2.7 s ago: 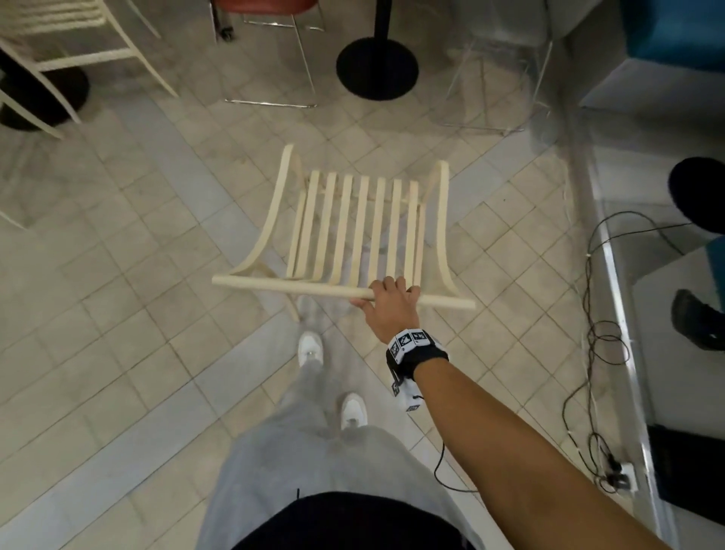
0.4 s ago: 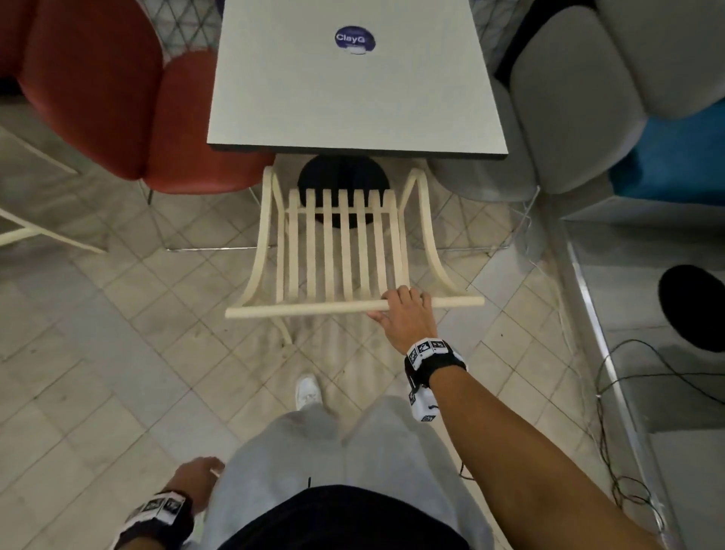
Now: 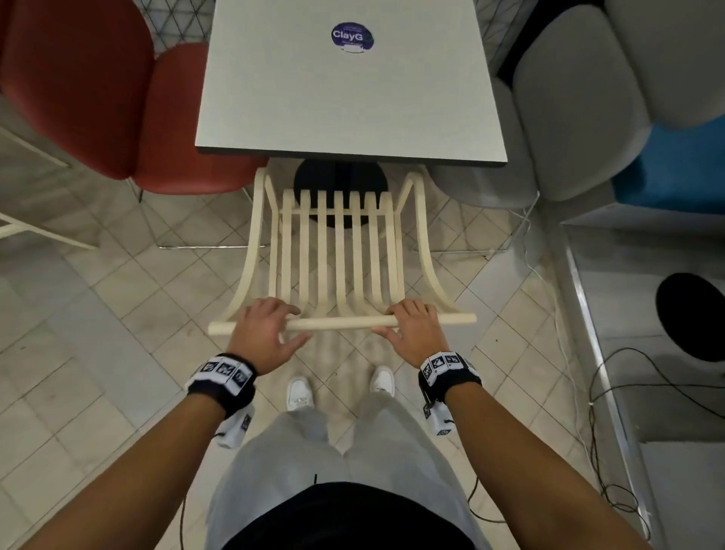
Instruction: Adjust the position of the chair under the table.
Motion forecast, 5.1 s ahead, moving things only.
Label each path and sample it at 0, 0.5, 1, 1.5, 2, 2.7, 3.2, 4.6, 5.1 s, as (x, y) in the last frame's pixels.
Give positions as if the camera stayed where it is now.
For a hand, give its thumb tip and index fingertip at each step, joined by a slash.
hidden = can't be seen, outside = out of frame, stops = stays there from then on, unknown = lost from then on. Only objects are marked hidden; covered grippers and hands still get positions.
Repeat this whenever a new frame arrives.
cream slatted armchair: (340, 259) (353, 223) (352, 212) (352, 218) (352, 224) (362, 220) (357, 226) (362, 220) (361, 220)
left hand: (309, 334)/(297, 318) (330, 290)/(314, 280) (290, 266)/(277, 260) (289, 269)/(276, 261) (302, 283)/(284, 279) (320, 277)/(299, 279) (308, 283)/(290, 281) (318, 277)/(301, 271) (318, 276)/(299, 272)
right hand: (375, 324)/(391, 318) (400, 284)/(416, 284) (415, 262)/(431, 262) (416, 274)/(430, 271) (421, 279)/(434, 274) (437, 274)/(452, 270) (426, 286)/(443, 281) (434, 276)/(448, 271) (433, 276)/(447, 270)

